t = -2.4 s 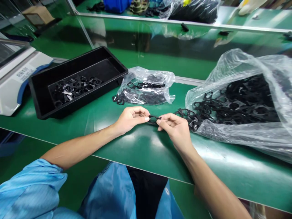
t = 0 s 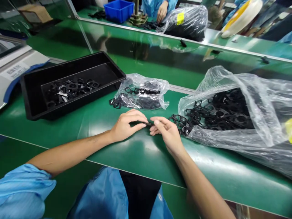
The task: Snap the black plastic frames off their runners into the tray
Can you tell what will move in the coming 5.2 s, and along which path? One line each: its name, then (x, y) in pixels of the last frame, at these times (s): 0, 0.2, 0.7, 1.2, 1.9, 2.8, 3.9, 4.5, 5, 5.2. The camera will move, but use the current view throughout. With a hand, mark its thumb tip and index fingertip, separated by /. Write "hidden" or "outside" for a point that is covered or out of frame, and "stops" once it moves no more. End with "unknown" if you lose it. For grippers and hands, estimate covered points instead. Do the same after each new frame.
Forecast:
left hand: (146, 124)/(148, 124) (147, 123)/(146, 122) (147, 118)/(147, 119) (147, 121)/(144, 119) (148, 124)/(144, 122) (147, 128)/(146, 126) (147, 123)/(144, 121) (147, 125)/(149, 118) (145, 121)/(144, 116) (145, 119)/(142, 116)
right hand: (153, 119)/(150, 120) (150, 123)/(150, 123) (150, 124)/(149, 122) (150, 125)/(152, 117) (147, 125)/(148, 126) (148, 124)/(153, 128) (147, 123)/(154, 128) (147, 126)/(148, 128) (146, 124)/(148, 124) (146, 124)/(148, 128)

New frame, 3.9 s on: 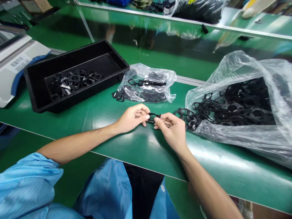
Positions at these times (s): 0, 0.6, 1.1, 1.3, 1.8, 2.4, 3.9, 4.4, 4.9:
left hand: (152, 117)/(148, 115) (152, 119)/(154, 112) (149, 115)/(148, 110) (150, 113)/(146, 110) (152, 117)/(150, 114) (153, 119)/(150, 115) (152, 117)/(149, 115) (151, 115)/(149, 113) (151, 118)/(150, 117)
right hand: (152, 116)/(159, 122) (152, 119)/(153, 121) (151, 117)/(153, 118) (151, 118)/(153, 122) (154, 117)/(155, 119) (154, 116)/(155, 119) (153, 118)/(155, 122) (153, 118)/(152, 117) (154, 118)/(153, 118)

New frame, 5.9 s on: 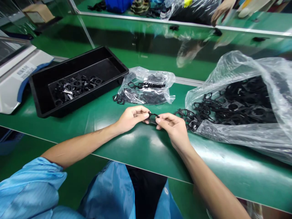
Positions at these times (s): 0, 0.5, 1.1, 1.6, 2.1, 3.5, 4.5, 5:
left hand: (150, 113)/(149, 114) (151, 118)/(151, 116) (147, 115)/(152, 111) (152, 118)/(149, 116) (153, 121)/(150, 118) stops
right hand: (155, 118)/(158, 120) (158, 114)/(156, 114) (156, 117)/(157, 118) (150, 122)/(151, 121) (151, 121)/(152, 124) (154, 119)/(157, 121) (153, 119)/(157, 123) (152, 119)/(152, 122)

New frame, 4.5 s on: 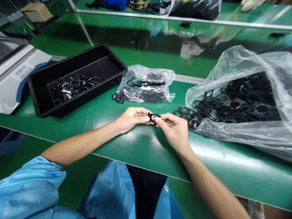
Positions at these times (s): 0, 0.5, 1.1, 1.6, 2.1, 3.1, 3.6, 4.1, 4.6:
right hand: (152, 117)/(156, 121) (151, 117)/(152, 121) (153, 117)/(155, 120) (153, 116)/(154, 119) (153, 117)/(155, 118) (152, 119)/(152, 114) (147, 122)/(149, 122) stops

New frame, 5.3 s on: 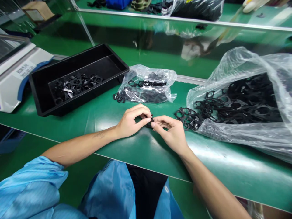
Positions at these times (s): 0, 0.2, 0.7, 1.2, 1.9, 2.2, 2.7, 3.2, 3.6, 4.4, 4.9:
left hand: (152, 119)/(150, 119) (151, 119)/(150, 119) (151, 119)/(152, 119) (152, 120)/(151, 119) (152, 119)/(151, 119) (151, 118)/(150, 115) (148, 113)/(153, 113) (152, 117)/(153, 116) stops
right hand: (150, 122)/(151, 122) (150, 122)/(151, 123) (152, 122)/(151, 122) (153, 122)/(152, 123) (154, 121)/(152, 123) (152, 122)/(151, 122) (156, 116)/(155, 118) (154, 119)/(154, 117) (154, 118)/(156, 118) stops

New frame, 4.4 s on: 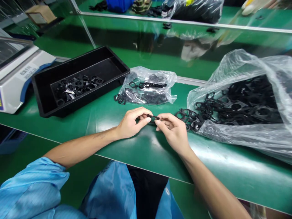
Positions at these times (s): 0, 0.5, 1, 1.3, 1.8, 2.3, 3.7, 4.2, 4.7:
black plastic frame: (153, 120) (154, 120) (153, 120) (154, 120) (153, 121) (156, 118) (123, 102) (161, 81) (161, 90)
left hand: (151, 118)/(152, 117) (152, 119)/(153, 118) (151, 119)/(152, 117) (151, 119)/(152, 118) (151, 118)/(152, 119) (154, 115)/(154, 116) (126, 104)/(127, 98) (166, 86)/(169, 78) (166, 92)/(166, 83)
right hand: (155, 119)/(157, 120) (154, 119)/(157, 120) (155, 119)/(157, 120) (155, 119)/(157, 120) (155, 119)/(158, 122) (159, 116)/(158, 117) (166, 115)/(160, 118) (162, 118)/(157, 120) (160, 121)/(155, 123)

